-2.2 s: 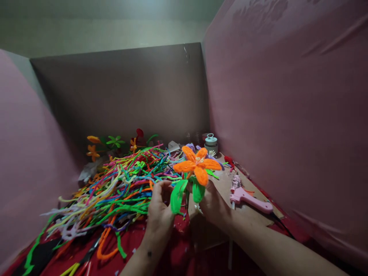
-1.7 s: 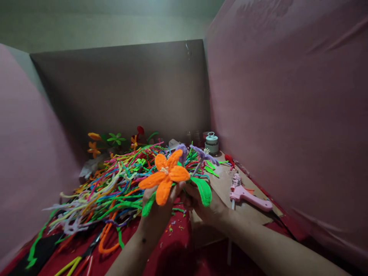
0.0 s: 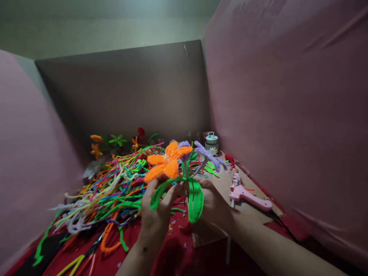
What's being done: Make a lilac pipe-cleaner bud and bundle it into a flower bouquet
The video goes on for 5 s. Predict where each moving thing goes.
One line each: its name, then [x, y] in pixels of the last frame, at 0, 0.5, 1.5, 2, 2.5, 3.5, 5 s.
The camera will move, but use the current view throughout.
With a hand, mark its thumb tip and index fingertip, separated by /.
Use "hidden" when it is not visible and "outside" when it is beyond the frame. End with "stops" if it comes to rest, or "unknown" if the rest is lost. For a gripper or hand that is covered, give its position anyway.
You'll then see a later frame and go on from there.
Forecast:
orange and lilac pipe-cleaner flower bouquet: [183, 173] [184, 169] [182, 171] [181, 171] [160, 162] [155, 168] [168, 172]
small coil of shiny wire: hidden hidden hidden hidden [200, 206] [176, 191] hidden
left hand: [182, 185]/[179, 182] [189, 193]/[185, 199] [187, 190]/[186, 198] [186, 189]/[184, 201] [167, 178]/[164, 187] [163, 183]/[165, 186] [174, 189]/[179, 194]
right hand: [184, 184]/[179, 189] [186, 181]/[182, 187] [185, 183]/[180, 191] [180, 187]/[176, 196] [206, 206]/[200, 201] [179, 198]/[177, 180] [171, 188]/[176, 192]

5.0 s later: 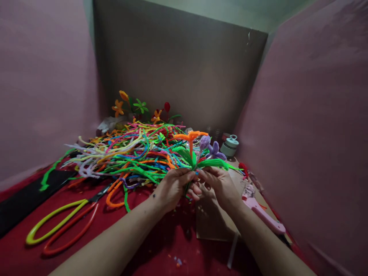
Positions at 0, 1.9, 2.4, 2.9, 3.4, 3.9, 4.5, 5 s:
orange and lilac pipe-cleaner flower bouquet: [197, 155] [213, 169] [217, 169] [219, 162] [217, 163] [213, 160] stops
left hand: [197, 173]/[200, 180] [201, 192]/[203, 206] [205, 194]/[207, 208] [210, 184]/[212, 199] [213, 186]/[206, 199] [206, 182]/[205, 193] [207, 188]/[209, 200] [210, 182]/[202, 186]
right hand: [198, 171]/[199, 177] [205, 192]/[202, 200] [207, 195]/[205, 197] [207, 184]/[204, 186] [206, 184]/[211, 187] [212, 181]/[211, 185] [212, 183]/[209, 186] [209, 179]/[209, 185]

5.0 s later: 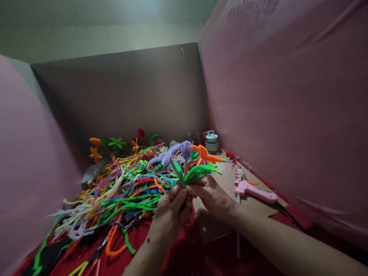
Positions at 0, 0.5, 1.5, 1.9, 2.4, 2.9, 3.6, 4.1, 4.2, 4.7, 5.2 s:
orange and lilac pipe-cleaner flower bouquet: [186, 166] [183, 166] [189, 163] [188, 162] [188, 162] [189, 162] [190, 161] [189, 164] [190, 164] [191, 162] [193, 160]
left hand: [189, 189]/[186, 195] [184, 187]/[184, 195] [185, 188]/[183, 193] [185, 187]/[183, 192] [185, 188]/[184, 191] [188, 188]/[189, 189] [190, 189]/[191, 189] [188, 190]/[189, 192] [190, 191]/[190, 190] [190, 196]/[192, 194] [191, 194]/[191, 194]
right hand: [187, 187]/[189, 192] [184, 184]/[188, 198] [187, 182]/[191, 188] [186, 182]/[187, 188] [187, 183]/[189, 191] [188, 181]/[188, 190] [190, 182]/[192, 185] [190, 184]/[193, 186] [191, 183]/[195, 187] [192, 181]/[197, 186] [192, 180]/[194, 184]

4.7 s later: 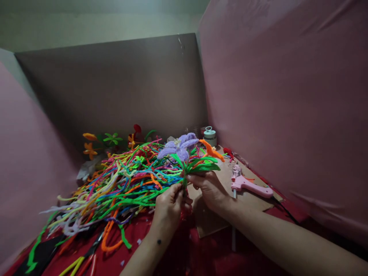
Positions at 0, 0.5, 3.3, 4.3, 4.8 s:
orange and lilac pipe-cleaner flower bouquet: [187, 158] [190, 156] [195, 161] [196, 170] [190, 166]
left hand: [186, 192]/[189, 190] [187, 190]/[188, 190] [188, 192]/[191, 201] [181, 191]/[186, 197] [181, 196]/[183, 208]
right hand: [188, 177]/[194, 181] [188, 176]/[190, 180] [202, 184]/[185, 183] unknown

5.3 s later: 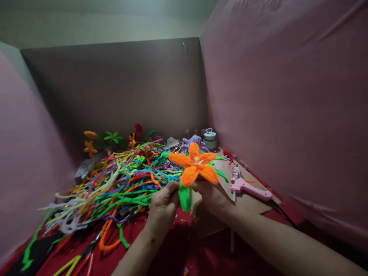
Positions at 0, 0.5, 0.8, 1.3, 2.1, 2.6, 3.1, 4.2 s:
orange and lilac pipe-cleaner flower bouquet: [193, 169] [188, 168] [191, 170] [181, 172] [188, 166] [187, 166] [184, 171] [177, 168]
left hand: [183, 193]/[184, 198] [186, 192]/[187, 192] [188, 188]/[184, 201] [187, 194]/[185, 200] [187, 190]/[193, 203] [184, 192]/[187, 196] [192, 193]/[186, 201] [185, 197]/[185, 211]
right hand: [188, 180]/[182, 180] [189, 180]/[186, 189] [188, 179]/[183, 184] [187, 191]/[183, 199] [190, 184]/[193, 196] [182, 185]/[182, 193] [190, 184]/[194, 190] [184, 194]/[187, 201]

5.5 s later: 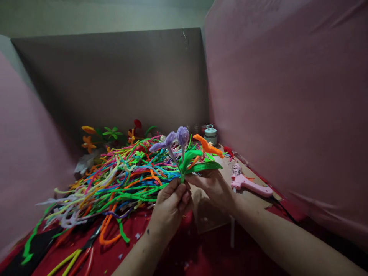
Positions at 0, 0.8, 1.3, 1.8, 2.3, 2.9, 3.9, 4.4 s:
orange and lilac pipe-cleaner flower bouquet: [185, 158] [192, 159] [191, 158] [187, 164] [188, 165] [182, 157] [141, 163] [162, 156]
left hand: [190, 185]/[186, 189] [189, 186]/[194, 191] [174, 179]/[175, 177] [182, 171]/[181, 180] [189, 177]/[185, 191] [183, 175]/[182, 173] [141, 186]/[143, 178] [161, 180]/[166, 166]
right hand: [186, 176]/[185, 175] [188, 176]/[196, 198] [190, 183]/[185, 186] [185, 181]/[181, 186] [192, 185]/[189, 192] [182, 184]/[182, 187] [140, 195]/[141, 193] [160, 186]/[162, 192]

